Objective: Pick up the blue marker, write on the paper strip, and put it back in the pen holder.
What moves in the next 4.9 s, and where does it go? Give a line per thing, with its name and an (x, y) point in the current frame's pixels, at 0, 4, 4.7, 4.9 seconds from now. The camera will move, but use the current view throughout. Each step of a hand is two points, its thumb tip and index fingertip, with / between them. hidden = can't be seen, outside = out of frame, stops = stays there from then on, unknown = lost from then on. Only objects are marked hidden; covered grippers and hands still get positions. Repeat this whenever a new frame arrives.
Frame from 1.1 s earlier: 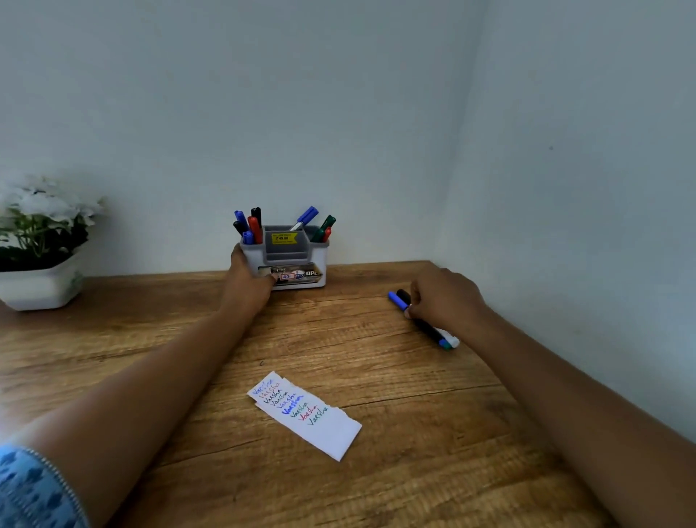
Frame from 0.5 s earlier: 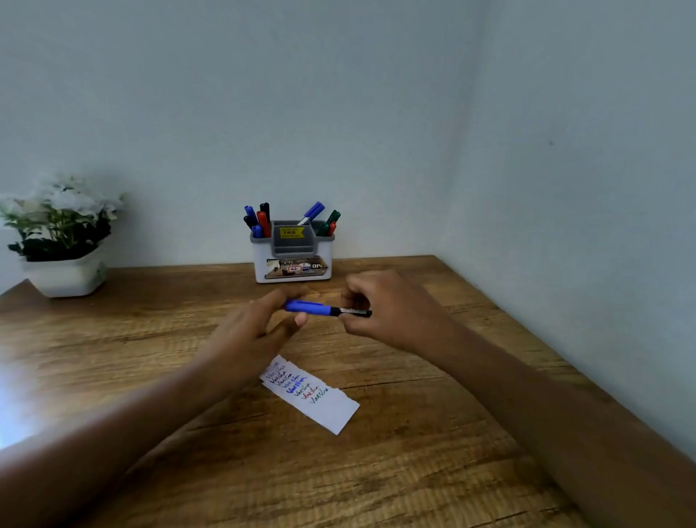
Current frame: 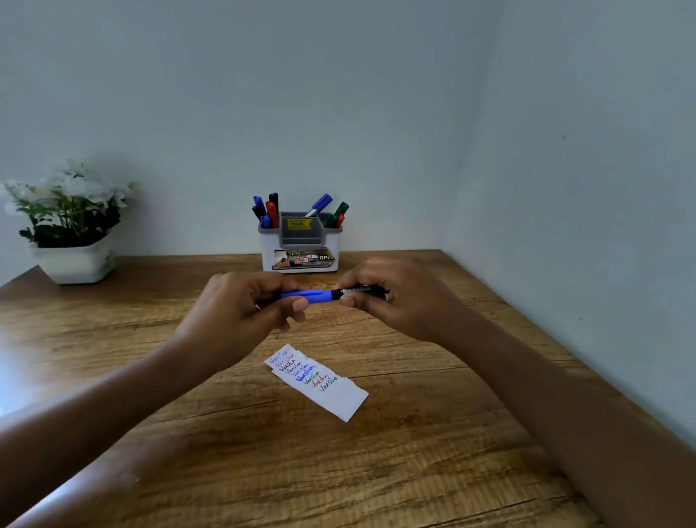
blue marker with black barrel: (346, 293) (389, 332) stops
blue marker cap: (308, 296) (301, 420) stops
left hand: (308, 303)/(312, 302) (286, 412)/(296, 401) (292, 409)/(306, 395) (289, 411)/(308, 394)
right hand: (342, 299)/(336, 289) (345, 370)/(341, 375) (346, 365)/(344, 371) (348, 364)/(346, 370)

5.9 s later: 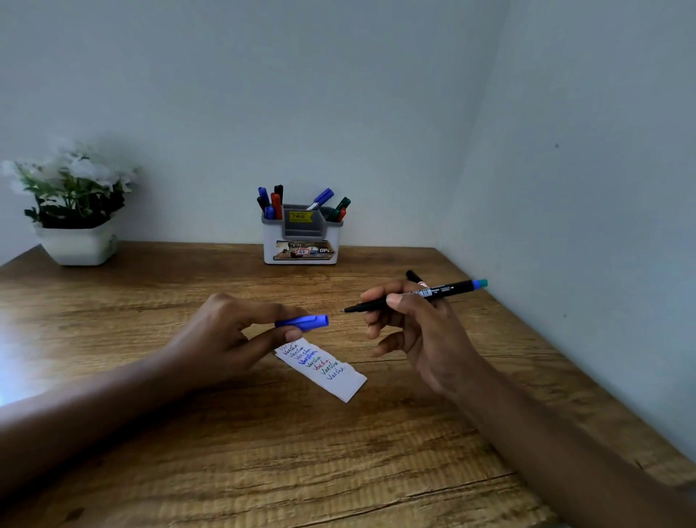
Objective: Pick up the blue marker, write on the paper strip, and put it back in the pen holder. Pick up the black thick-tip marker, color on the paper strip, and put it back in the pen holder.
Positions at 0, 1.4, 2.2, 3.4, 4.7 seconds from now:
blue marker with black barrel: (419, 296) (434, 210) (321, 206) (336, 209) (336, 209)
blue marker cap: (304, 322) (398, 248) hidden (340, 202) (340, 202)
black whiteboard marker with white barrel: (425, 286) (425, 286) (425, 286) (425, 286) (383, 252)
black marker cap: (413, 277) (413, 277) (413, 277) (413, 277) (338, 279)
left hand: (301, 328)/(319, 302) (297, 237)/(289, 215) (294, 239)/(266, 215) (294, 244)/(262, 223) (339, 287)/(343, 286)
right hand: (384, 296)/(361, 300) (412, 209)/(400, 223) (334, 195)/(339, 187) (406, 255)/(408, 249) (357, 262)/(356, 258)

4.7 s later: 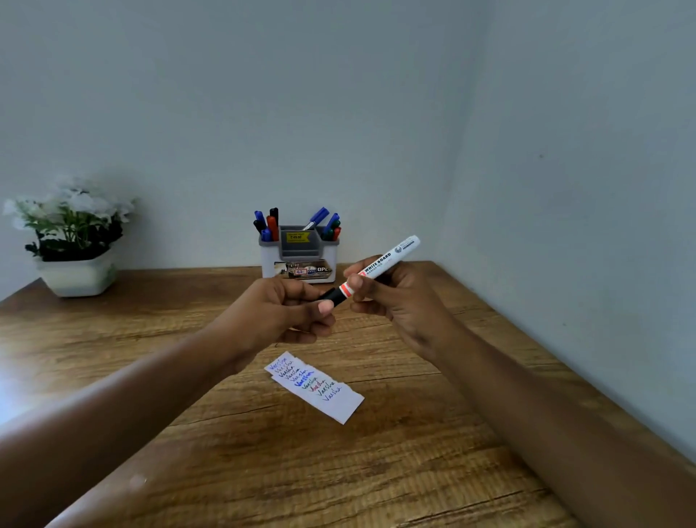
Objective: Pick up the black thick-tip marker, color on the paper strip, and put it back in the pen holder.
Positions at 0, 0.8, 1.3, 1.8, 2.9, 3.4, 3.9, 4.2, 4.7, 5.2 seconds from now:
black whiteboard marker with white barrel: (373, 269) (370, 283) (415, 283) (385, 346) (384, 348) (384, 346) (385, 344) (386, 342) (391, 338) (402, 332)
black marker cap: (331, 298) (337, 299) (324, 339) (294, 421) stops
left hand: (331, 306)/(335, 304) (348, 309)/(341, 304) (342, 352)/(344, 336) (296, 425)/(320, 402) stops
right hand: (347, 280)/(347, 276) (362, 268)/(362, 280) (388, 279)/(391, 281) (347, 379)/(356, 372) (347, 380)/(357, 372) (347, 378)/(358, 371) (346, 371)/(361, 367) (347, 368)/(362, 366) (354, 363)/(371, 364) (365, 349)/(380, 352)

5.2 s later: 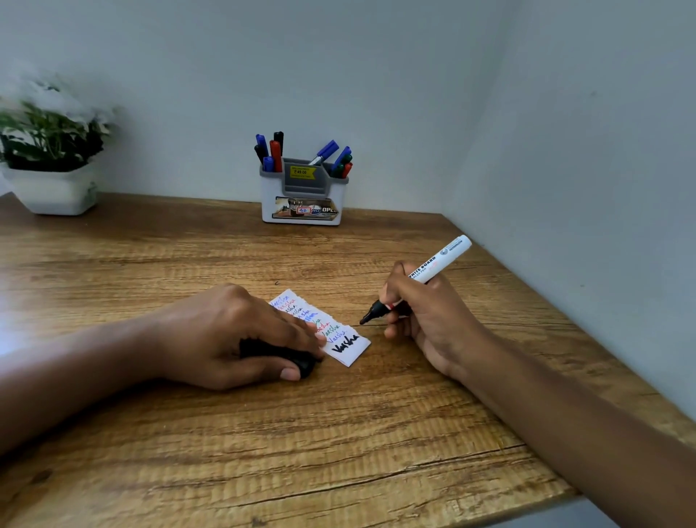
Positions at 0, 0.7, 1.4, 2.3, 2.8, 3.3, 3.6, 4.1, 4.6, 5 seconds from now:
black whiteboard marker with white barrel: (418, 278) (375, 174) (334, 224) (397, 126) (345, 146) (342, 158) (341, 164) stops
black marker cap: (290, 357) (271, 248) (281, 246) (415, 168) (384, 162) (360, 158) (348, 156) stops
white paper strip with writing: (321, 327) (321, 327) (321, 327) (321, 327) (321, 327) (321, 327) (321, 327) (315, 304) (322, 293) (319, 292)
left hand: (300, 366)/(328, 345) (276, 263)/(295, 245) (278, 262)/(290, 250) (291, 220)/(247, 179) (289, 198)/(259, 166) (287, 199)/(261, 166) (290, 201)/(262, 170) (274, 265)/(257, 235) (307, 289)/(288, 254) (310, 294)/(294, 253)
right hand: (376, 293)/(394, 296) (339, 181)/(330, 174) (304, 233)/(305, 225) (412, 114)/(387, 141) (354, 128)/(357, 131) (333, 144)/(346, 144) (354, 136)/(351, 135) (328, 314)/(316, 288) (331, 290)/(323, 275) (344, 290)/(336, 272)

